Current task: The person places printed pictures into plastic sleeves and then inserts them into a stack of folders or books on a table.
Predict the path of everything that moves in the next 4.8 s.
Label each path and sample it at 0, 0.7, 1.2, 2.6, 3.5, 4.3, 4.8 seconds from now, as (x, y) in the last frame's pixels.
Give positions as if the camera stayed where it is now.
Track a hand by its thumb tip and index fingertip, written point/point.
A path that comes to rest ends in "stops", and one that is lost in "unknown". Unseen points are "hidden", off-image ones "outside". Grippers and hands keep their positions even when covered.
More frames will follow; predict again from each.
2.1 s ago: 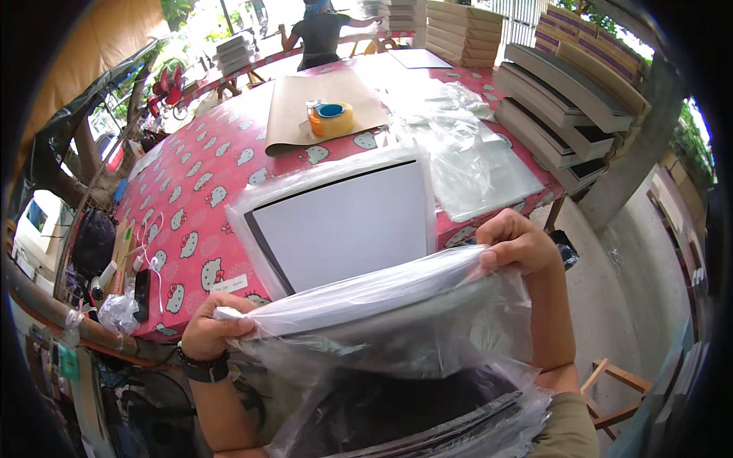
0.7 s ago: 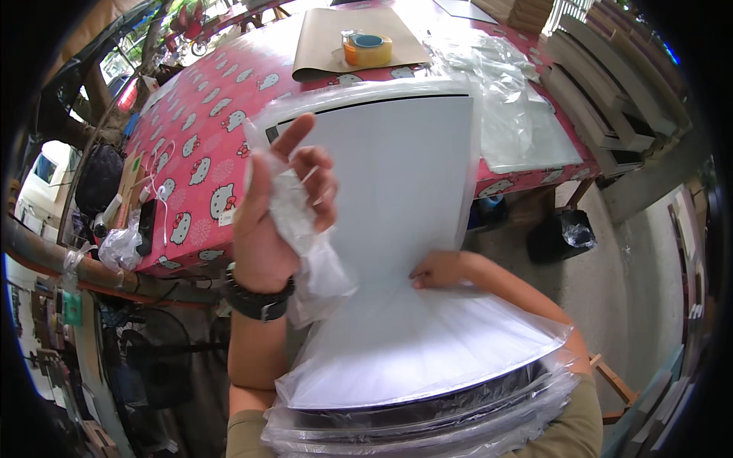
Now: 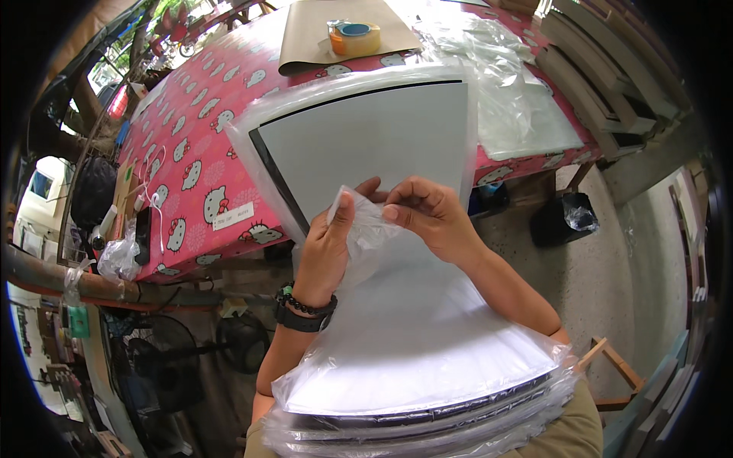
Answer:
stack of sleeved picture sheets: (389, 281) (389, 281) (389, 281) (389, 281) (389, 281) (394, 262) (392, 271)
bunch of clear plastic sleeves: (361, 235) (351, 234) (352, 236) (346, 241) (195, 269) (273, 236) (275, 240)
clear plastic sleeve: hidden hidden hidden (394, 239) (340, 308) (372, 154) (409, 254)
left hand: (342, 192)/(373, 187) (368, 217)/(358, 189) (369, 221)/(365, 215) (346, 237)/(353, 238) (195, 249)/(207, 242) (263, 154)/(254, 114) (294, 252)/(298, 242)
right hand: (388, 207)/(388, 207) (385, 217)/(384, 212) (385, 218)/(388, 217) (429, 229)/(414, 235) (495, 352)/(467, 348) (465, 116)/(457, 92) (486, 194)/(476, 188)

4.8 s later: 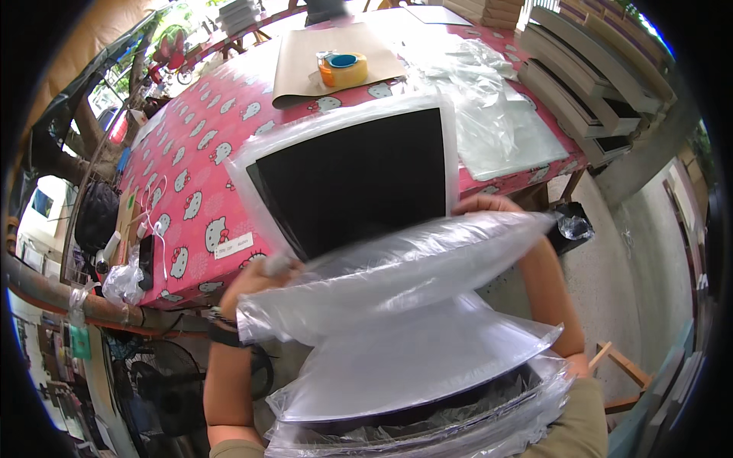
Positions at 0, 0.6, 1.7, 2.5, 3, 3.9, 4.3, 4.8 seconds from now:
bunch of clear plastic sleeves: (275, 267) (290, 304) (347, 246) (348, 254) (268, 276) (261, 295) (253, 310) (283, 252)
clear plastic sleeve: (395, 275) (402, 361) stops
clear plastic sleeve: hidden hidden hidden (372, 230) (497, 182) (374, 281) (343, 311) (359, 192)
left hand: (293, 277)/(296, 268) (297, 304)/(287, 295) (356, 230)/(357, 218) (335, 237)/(352, 240) (164, 288)/(163, 275) (277, 300)/(306, 291) (238, 280)/(232, 260) (262, 185)/(259, 149)
right hand: (470, 214)/(460, 210) (464, 229)/(464, 225) (374, 222)/(377, 227) (385, 204)/(388, 207) (616, 148)/(606, 148) (526, 216)/(489, 206) (458, 316)/(437, 315) (449, 145)/(444, 108)

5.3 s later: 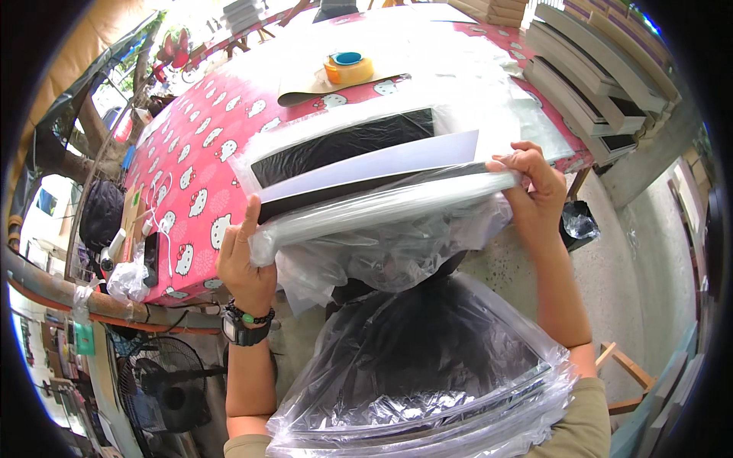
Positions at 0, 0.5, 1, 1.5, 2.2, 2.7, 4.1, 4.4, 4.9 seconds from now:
bunch of clear plastic sleeves: (292, 269) (274, 270) (314, 306) (222, 283) (356, 242) (358, 248) (322, 267) (291, 282) (267, 259)
clear plastic sleeve: (384, 223) (397, 304) (406, 330) (401, 340) (403, 359) stops
clear plastic sleeve: hidden hidden hidden hidden hidden hidden (368, 271) (440, 253) (371, 220)
left hand: (264, 232)/(252, 197) (292, 281)/(299, 273) (337, 293)/(322, 288) (178, 258)/(175, 242) (349, 218)/(361, 202) (360, 229)/(367, 223) (314, 259)/(332, 252) (273, 298)/(294, 294) (261, 209)/(255, 176)
right hand: (494, 167)/(497, 161) (475, 249)/(467, 242) (455, 254)/(458, 250) (426, 319)/(400, 316) (384, 219)/(386, 219) (385, 223)/(389, 227) (398, 287)/(395, 278) (523, 315)/(499, 324) (471, 157)/(455, 136)

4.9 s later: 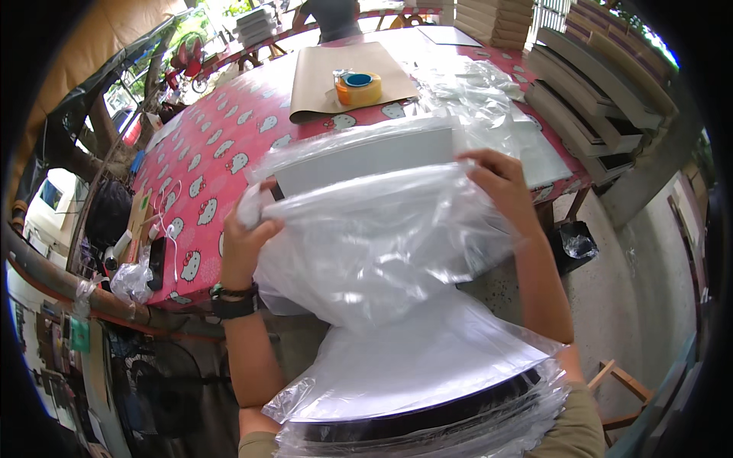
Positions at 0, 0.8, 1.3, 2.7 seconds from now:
stack of sleeved picture sheets: (389, 309) (391, 312) (394, 304) (376, 253)
bunch of clear plastic sleeves: (275, 269) (271, 320) (304, 329) (503, 134)
clear plastic sleeve: (378, 235) (397, 284) (416, 358) hidden
left hand: (273, 220)/(268, 188) (307, 299)/(311, 285) (333, 309)/(325, 303) (303, 337)/(295, 310)
right hand: (473, 178)/(459, 157) (477, 237)/(468, 233) (453, 273)/(454, 268) (543, 312)/(478, 211)

